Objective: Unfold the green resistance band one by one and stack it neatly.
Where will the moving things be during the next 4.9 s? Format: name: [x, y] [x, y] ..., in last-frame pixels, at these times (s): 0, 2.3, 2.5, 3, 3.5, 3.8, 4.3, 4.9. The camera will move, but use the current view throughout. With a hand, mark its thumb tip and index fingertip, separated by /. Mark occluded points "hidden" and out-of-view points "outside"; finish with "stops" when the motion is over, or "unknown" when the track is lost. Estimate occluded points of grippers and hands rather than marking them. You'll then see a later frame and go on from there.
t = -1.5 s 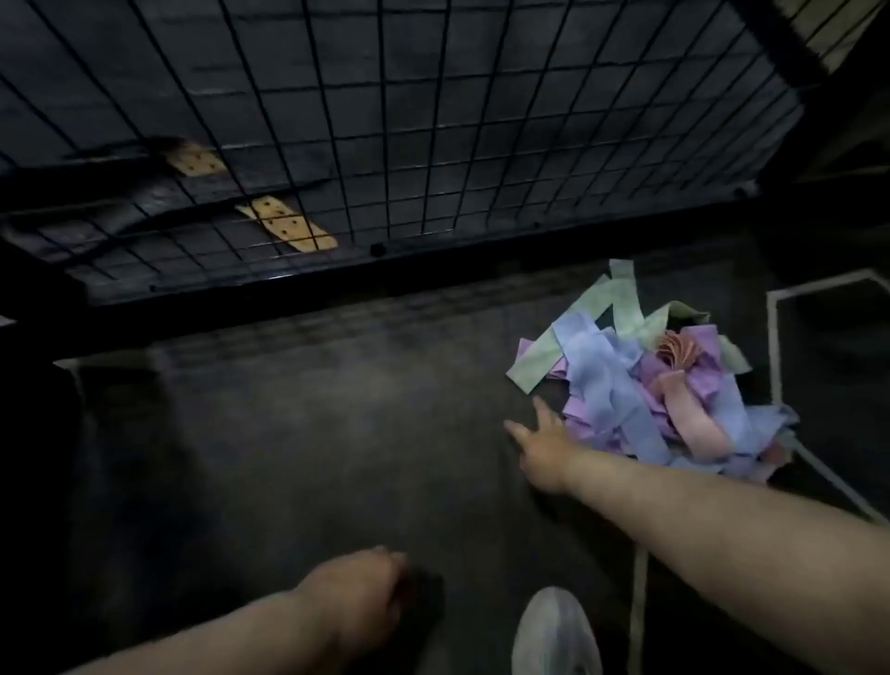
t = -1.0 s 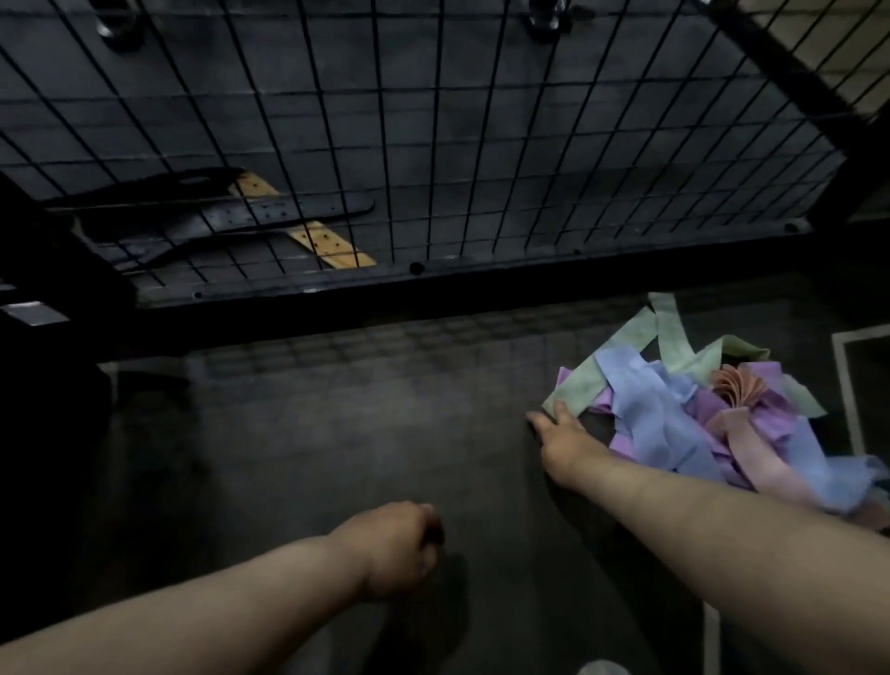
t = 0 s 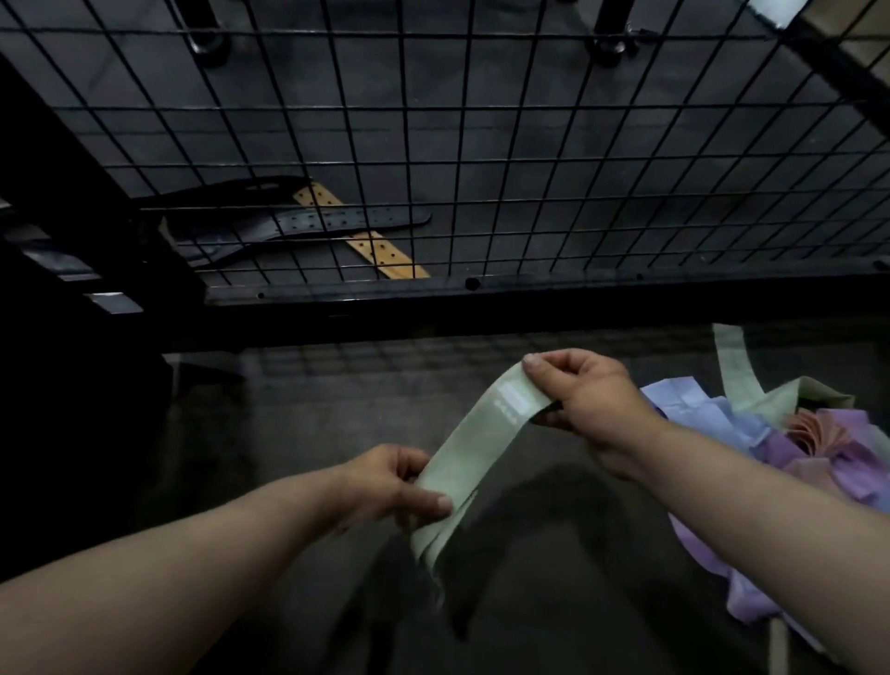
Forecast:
green resistance band: [473, 448] [377, 487] [391, 483] [418, 476] [454, 478] stops
green resistance band: [737, 369] [745, 374] [753, 384] [744, 391] [767, 344] [636, 350] [511, 434] [493, 410]
left hand: [465, 520]/[456, 499] [265, 521]/[244, 538] [282, 504]/[260, 520] [324, 489]/[289, 465] [385, 483]/[367, 444] [455, 468]/[447, 424] [492, 419]/[501, 407] [473, 392]/[486, 392]
right hand: [523, 361]/[521, 368] [751, 420]/[783, 415] [755, 421]/[786, 416] [777, 419]/[784, 407] [797, 341]/[794, 334] [657, 315]/[655, 293] [520, 444]/[508, 384] [506, 386]/[502, 369]

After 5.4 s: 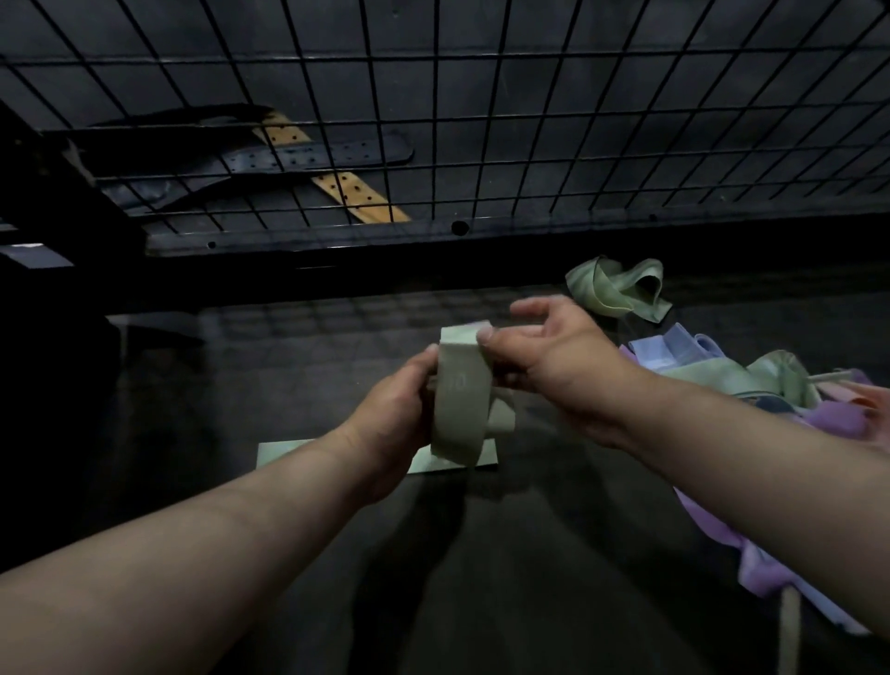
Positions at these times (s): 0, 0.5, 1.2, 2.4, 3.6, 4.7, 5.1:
green resistance band: [463, 392] [457, 366] [406, 396] [349, 458] [354, 456] [352, 463] [355, 433]
left hand: [440, 346]/[478, 365] [435, 417]/[478, 369] [363, 334]/[383, 328] [260, 459]/[260, 458] [259, 459]/[257, 453] [259, 462]/[257, 456] [264, 424]/[258, 418]
right hand: [475, 333]/[497, 308] [450, 295]/[447, 302] [482, 479]/[459, 432] [474, 440]/[486, 434] [480, 437]/[497, 444] [480, 448]/[492, 447] [493, 422]/[496, 437]

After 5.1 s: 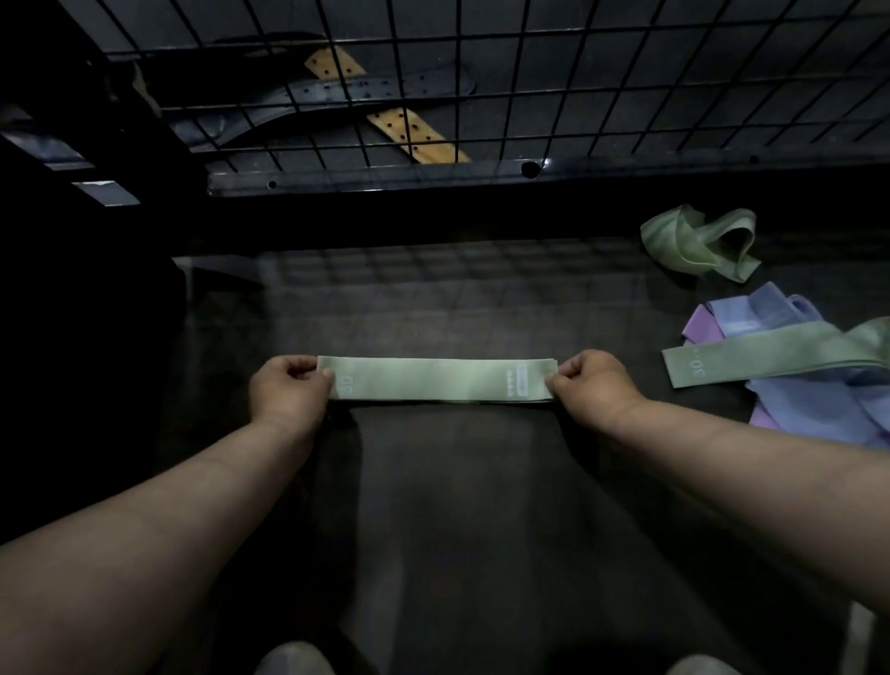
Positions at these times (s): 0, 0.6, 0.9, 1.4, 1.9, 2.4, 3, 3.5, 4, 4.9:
green resistance band: [437, 379] [469, 380] [529, 385] [529, 385] [529, 385] [529, 385] [529, 385] hidden hidden hidden
green resistance band: [765, 352] [784, 352] [782, 353] [666, 380] [662, 396] [633, 420] [495, 372] [439, 381] stops
left hand: [327, 370]/[321, 363] [349, 375]/[320, 369] [435, 363]/[417, 334] [611, 381]/[619, 401] [632, 420]/[635, 420] [593, 457]/[595, 455] [368, 390]/[371, 374] [339, 378]/[327, 359] [371, 406]/[374, 347] [325, 388]/[322, 387]
right hand: [555, 379]/[558, 395] [605, 376]/[611, 363] [654, 387]/[669, 351] [626, 430]/[629, 413] [664, 395]/[708, 347] [677, 367]/[702, 350] [611, 355]/[619, 350] [539, 369]/[551, 356] [527, 403]/[523, 355] [555, 391]/[569, 393]

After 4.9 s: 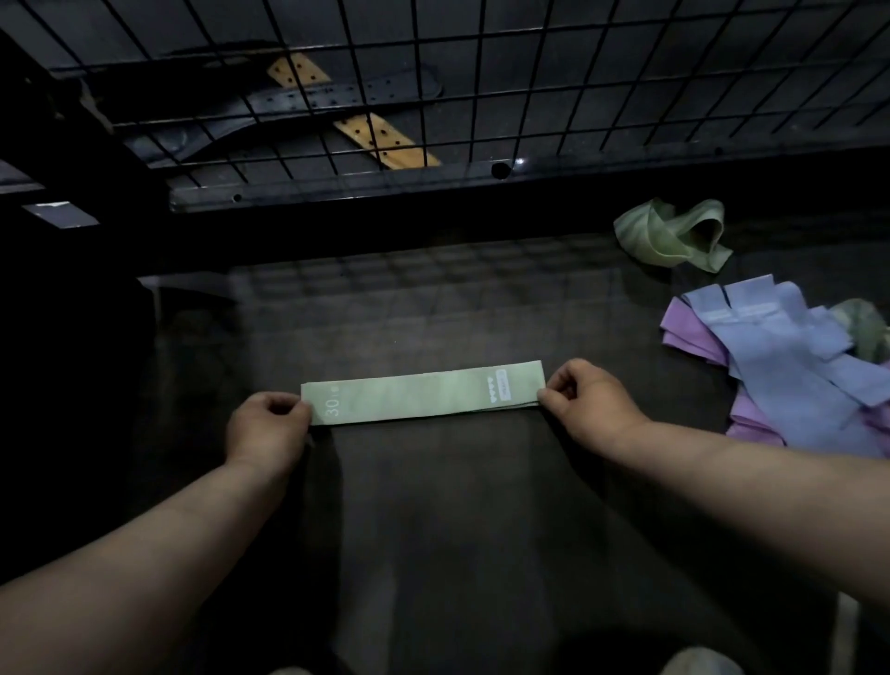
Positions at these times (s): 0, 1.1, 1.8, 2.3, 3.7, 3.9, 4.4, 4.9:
green resistance band: [423, 392] [426, 396] [483, 385] stops
green resistance band: [670, 234] [670, 234] [670, 234] [670, 234] [642, 327] [649, 347] [582, 290] [428, 366]
left hand: [304, 404]/[301, 403] [351, 435]/[347, 374] [377, 445]/[388, 414] [581, 402]/[611, 368] [638, 384]/[661, 363] [628, 395]/[656, 387] [494, 298]/[518, 280] [314, 365]/[307, 349]
right hand: [538, 392]/[552, 393] [531, 419]/[523, 364] [535, 433]/[514, 399] [748, 388]/[740, 340] [688, 321]/[645, 341] [706, 273]/[657, 295] [735, 251]/[728, 238] [561, 356]/[564, 356]

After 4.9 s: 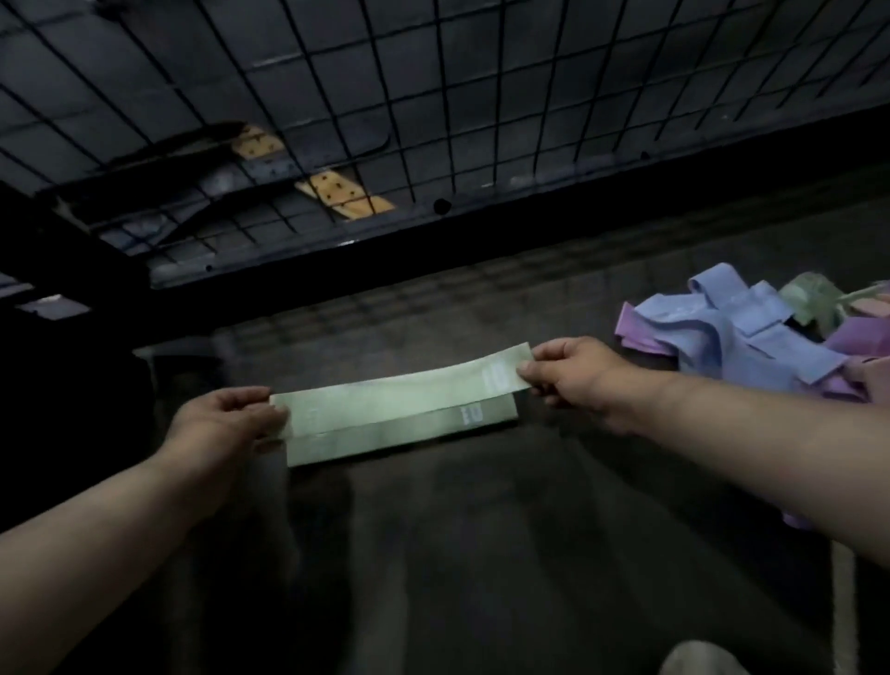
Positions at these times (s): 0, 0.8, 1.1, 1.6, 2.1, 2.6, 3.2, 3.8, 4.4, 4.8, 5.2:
green resistance band: [403, 394] [411, 419] [411, 422] [410, 419] [405, 407] [400, 409] [395, 410] [407, 409] [405, 412] [408, 411] [480, 400]
left hand: [286, 410]/[279, 396] [317, 456]/[297, 411] [313, 470]/[307, 419] [311, 466]/[311, 413] [317, 450]/[283, 400] [286, 433]/[279, 429] [289, 429]/[279, 426] [317, 453]/[309, 406] [338, 449]/[336, 401] [337, 463]/[334, 405] [445, 431]/[450, 390]
right hand: [517, 370]/[520, 369] [496, 429]/[498, 364] [501, 428]/[487, 375] [500, 415]/[481, 367] [488, 415]/[496, 345] [503, 388]/[517, 388] [497, 383]/[507, 382] [490, 412]/[479, 357] [465, 415]/[455, 377] [465, 418]/[452, 359] [671, 352]/[675, 300]

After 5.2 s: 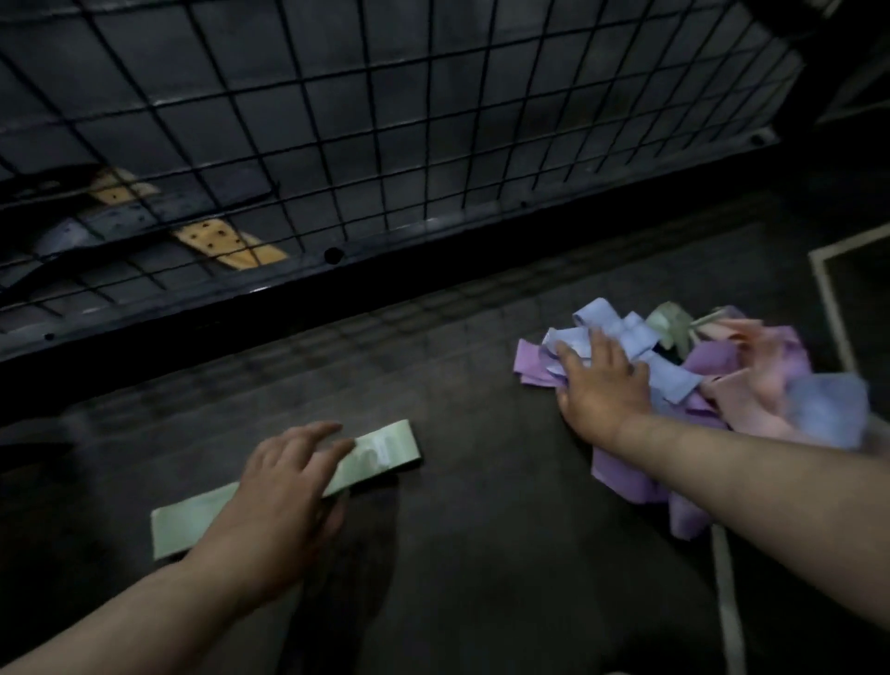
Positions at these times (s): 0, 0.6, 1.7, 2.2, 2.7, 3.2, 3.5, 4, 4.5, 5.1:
green resistance band: [670, 326] [669, 317] [565, 308] [513, 299] [510, 370] [495, 355] [495, 369] [521, 366] [498, 368] [422, 350]
left hand: [340, 504]/[348, 453] [616, 436]/[604, 376] [549, 314]/[565, 318] [476, 263]/[471, 264] [439, 322]/[431, 336] [425, 337]/[424, 341] [414, 342]/[400, 340] [389, 356]/[384, 348] [409, 366]/[412, 359] [295, 354]/[297, 336]
right hand: [562, 386]/[561, 337] [653, 347]/[655, 330] [579, 365]/[585, 348] [604, 328]/[601, 303] [577, 372]/[556, 364] [571, 343]/[584, 344] [577, 349]/[577, 335] [587, 342]/[586, 324] [580, 333]/[579, 316] [540, 345]/[529, 319]

